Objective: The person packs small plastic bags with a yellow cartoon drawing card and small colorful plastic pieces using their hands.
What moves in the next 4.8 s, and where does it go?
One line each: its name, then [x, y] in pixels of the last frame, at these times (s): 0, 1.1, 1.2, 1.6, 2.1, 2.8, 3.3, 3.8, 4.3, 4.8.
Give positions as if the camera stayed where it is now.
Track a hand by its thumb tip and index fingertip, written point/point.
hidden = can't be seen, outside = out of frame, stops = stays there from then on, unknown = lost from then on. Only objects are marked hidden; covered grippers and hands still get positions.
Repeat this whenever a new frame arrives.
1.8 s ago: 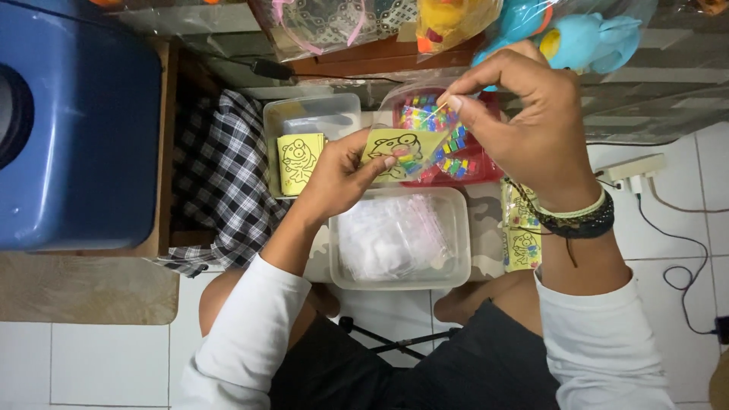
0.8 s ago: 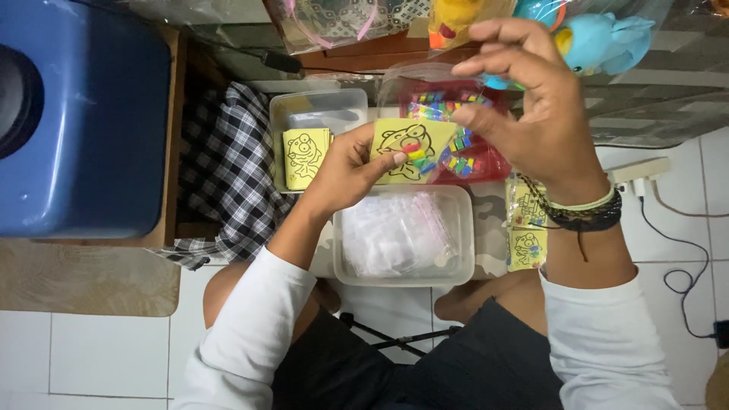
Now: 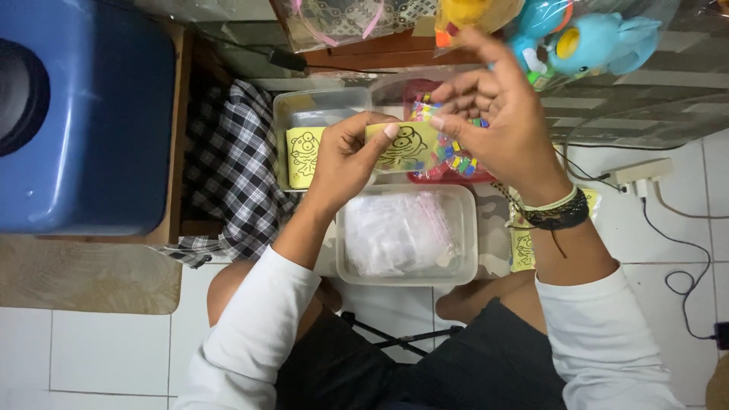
clear bag with yellow fish card and color strip: [403, 143] [414, 148] [410, 143] [404, 146] [405, 146] [407, 153] [406, 144] [434, 141] [589, 141] [527, 187]
left hand: [393, 131]/[399, 131] [403, 134]/[409, 117] [388, 135]/[395, 114] [394, 129]/[402, 113] [389, 136]/[396, 119] [392, 137]/[390, 128] [381, 129]/[379, 122] [392, 139]/[393, 125] [394, 156]/[396, 147] [387, 160]/[387, 155]
right hand: [436, 127]/[462, 32] [457, 108]/[453, 126] [456, 123]/[469, 74] [431, 137]/[431, 116] [440, 137]/[438, 122] [438, 132]/[440, 132] [433, 135]/[437, 131] [466, 139]/[467, 135] [620, 141]/[627, 138] [543, 190]/[545, 187]

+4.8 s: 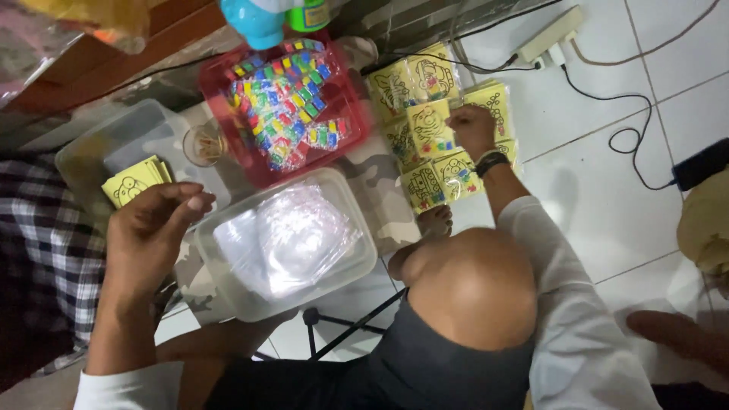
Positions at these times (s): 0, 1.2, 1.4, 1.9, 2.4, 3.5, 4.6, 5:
small clear plastic bag: hidden hidden hidden [292, 206] [254, 225] [298, 169] [228, 194] [221, 208]
left hand: [196, 204]/[199, 194] [267, 240]/[265, 226] [274, 241]/[273, 226] [264, 237]/[268, 229] [242, 251]/[250, 223] [275, 247]/[274, 242] [248, 223]/[252, 212] [244, 218]/[242, 210]
right hand: [448, 124]/[449, 119] [444, 129]/[441, 132] [453, 101]/[454, 97] [250, 226]/[232, 194] [263, 208]/[257, 202] [317, 162]/[311, 165] [235, 189]/[226, 163] [223, 231]/[198, 196]

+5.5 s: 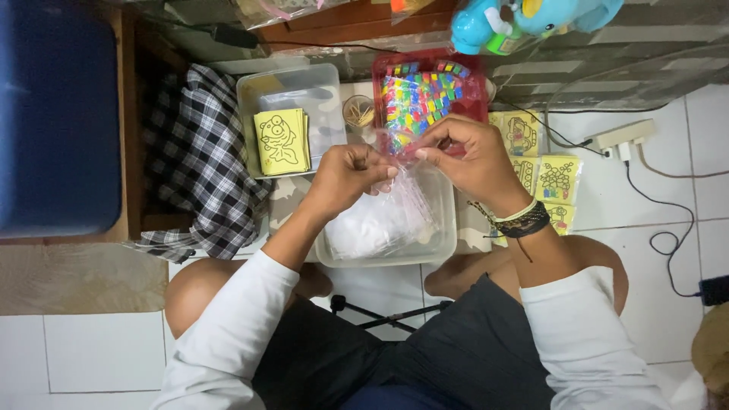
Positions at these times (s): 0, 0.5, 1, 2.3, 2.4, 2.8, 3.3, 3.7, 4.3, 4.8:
small clear plastic bag: [396, 154] [397, 157] [408, 155] [346, 130] [311, 116] [245, 71] [241, 66] [240, 67] [348, 132] [381, 148]
yellow fish drawing card: [280, 141] [280, 141] [280, 141] [280, 141] [280, 141] [280, 141] [265, 149] [266, 126] [419, 36] [403, 76]
left hand: [392, 172]/[388, 168] [390, 179]/[389, 171] [395, 164]/[394, 144] [343, 138]/[343, 131] [311, 122]/[311, 115] [250, 98]/[248, 92] [245, 97]/[243, 89] [246, 95]/[245, 87] [344, 142]/[348, 138] [371, 154]/[382, 146]
right hand: [418, 154]/[421, 150] [420, 183]/[410, 170] [416, 176]/[423, 173] [413, 124]/[416, 121] [393, 128]/[392, 120] [303, 133]/[300, 98] [296, 109]/[297, 111] [333, 103]/[323, 91] [501, 32]/[508, 36] [460, 68]/[463, 63]

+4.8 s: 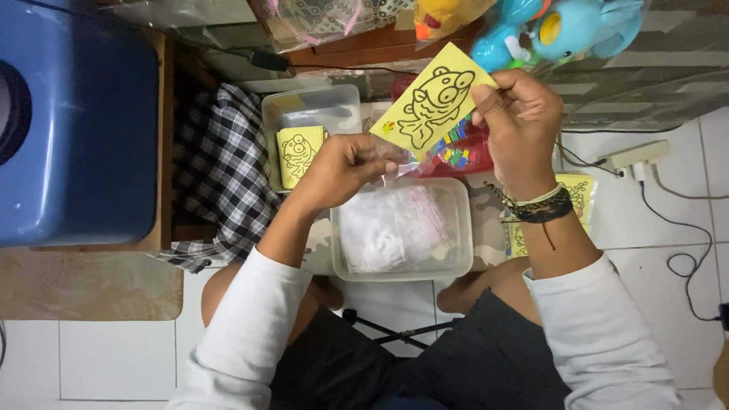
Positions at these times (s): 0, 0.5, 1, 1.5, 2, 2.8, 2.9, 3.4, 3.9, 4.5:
small clear plastic bag: [401, 163] [401, 155] [400, 151] [398, 133] [375, 117] [371, 115] [379, 118] [408, 136] [400, 136] [399, 136]
yellow fish drawing card: [433, 100] [412, 120] [379, 171] [386, 153] [369, 135] [352, 137] [365, 139] [415, 151] [399, 150] [394, 150]
strip of colorful plastic pieces: hidden hidden hidden hidden hidden [482, 82] [488, 72] [433, 104] [424, 107] [413, 124]
left hand: [392, 169]/[402, 161] [393, 161]/[398, 156] [395, 156]/[394, 155] [386, 160]/[384, 150] [369, 144]/[365, 140] [359, 142]/[361, 131] [370, 144]/[368, 137] [389, 157]/[387, 154] [385, 156]/[385, 149] [387, 159]/[393, 145]
right hand: [478, 91]/[481, 86] [460, 98]/[461, 85] [411, 152]/[411, 143] [417, 139]/[427, 132] [450, 160]/[455, 142] [496, 86]/[496, 61] [509, 70]/[515, 53] [452, 101]/[451, 95] [442, 109]/[441, 104] [428, 117]/[427, 102]

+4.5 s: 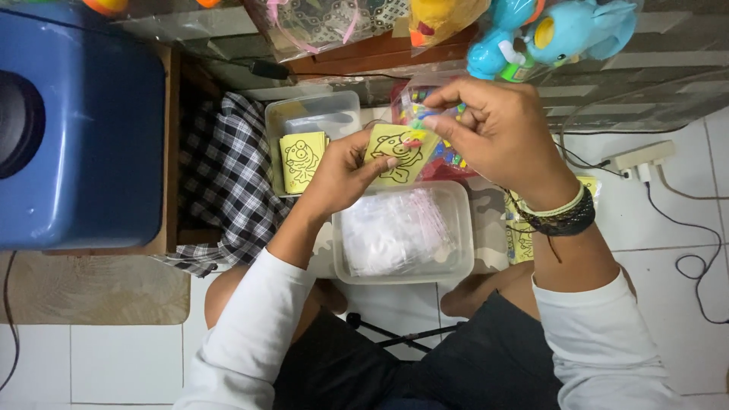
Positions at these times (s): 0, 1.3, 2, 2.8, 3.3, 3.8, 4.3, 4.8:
small clear plastic bag: [404, 141] [339, 102] [317, 90] [314, 96] [306, 103] [311, 104] [319, 103] [394, 125]
yellow fish drawing card: [400, 154] [337, 119] [320, 110] [315, 114] [308, 121] [313, 121] [321, 120] [390, 139]
strip of colorful plastic pieces: [418, 130] [349, 128] [340, 122] [339, 126] [330, 135] [335, 133] [342, 131] [402, 153]
thin wooden stick: hidden hidden hidden hidden hidden hidden [391, 108] [416, 83]
left hand: [393, 164]/[399, 150] [337, 127]/[331, 121] [319, 117]/[314, 113] [315, 119]/[312, 114] [306, 128]/[303, 126] [311, 127]/[308, 124] [319, 126]/[316, 122] [380, 150]/[384, 132]
right hand: [433, 123]/[432, 108] [390, 129]/[386, 127] [395, 137]/[391, 124] [391, 124]/[385, 129] [380, 115]/[381, 113] [374, 124]/[372, 124] [388, 116]/[381, 111] [442, 69]/[445, 62]

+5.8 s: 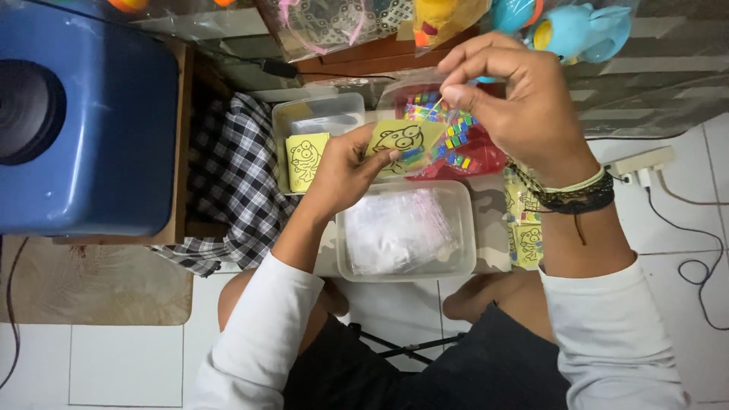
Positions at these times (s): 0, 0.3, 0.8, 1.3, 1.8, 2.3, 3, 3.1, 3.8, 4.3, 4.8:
small clear plastic bag: [408, 134] [406, 138] [405, 134] [397, 143] [414, 145] [424, 146] [409, 134] [408, 136] [412, 151] [411, 136] [485, 119]
yellow fish drawing card: [404, 146] [403, 150] [404, 148] [398, 156] [410, 162] [420, 158] [405, 150] [405, 149] [412, 151] [411, 136] [485, 118]
strip of colorful plastic pieces: [415, 157] [417, 162] [421, 165] [405, 176] [405, 182] [419, 184] [405, 176] [407, 174] [417, 169] [421, 162] [502, 149]
thin wooden stick: [434, 107] [411, 125] hidden hidden hidden hidden hidden hidden hidden hidden hidden
left hand: [396, 156]/[399, 141] [400, 160]/[406, 142] [397, 158]/[402, 142] [396, 144]/[401, 132] [394, 125]/[397, 91] [415, 137]/[424, 123] [390, 130]/[400, 111] [398, 137]/[402, 109] [392, 136]/[387, 133] [392, 133]/[386, 127] [403, 143]/[403, 130]
right hand: [447, 97]/[447, 90] [420, 120]/[424, 119] [434, 120]/[436, 119] [423, 126]/[421, 88] [442, 124]/[443, 131] [458, 109]/[452, 123] [426, 135]/[429, 108] [431, 132]/[432, 108] [436, 130]/[436, 130] [438, 136]/[443, 126] [518, 122]/[524, 115]

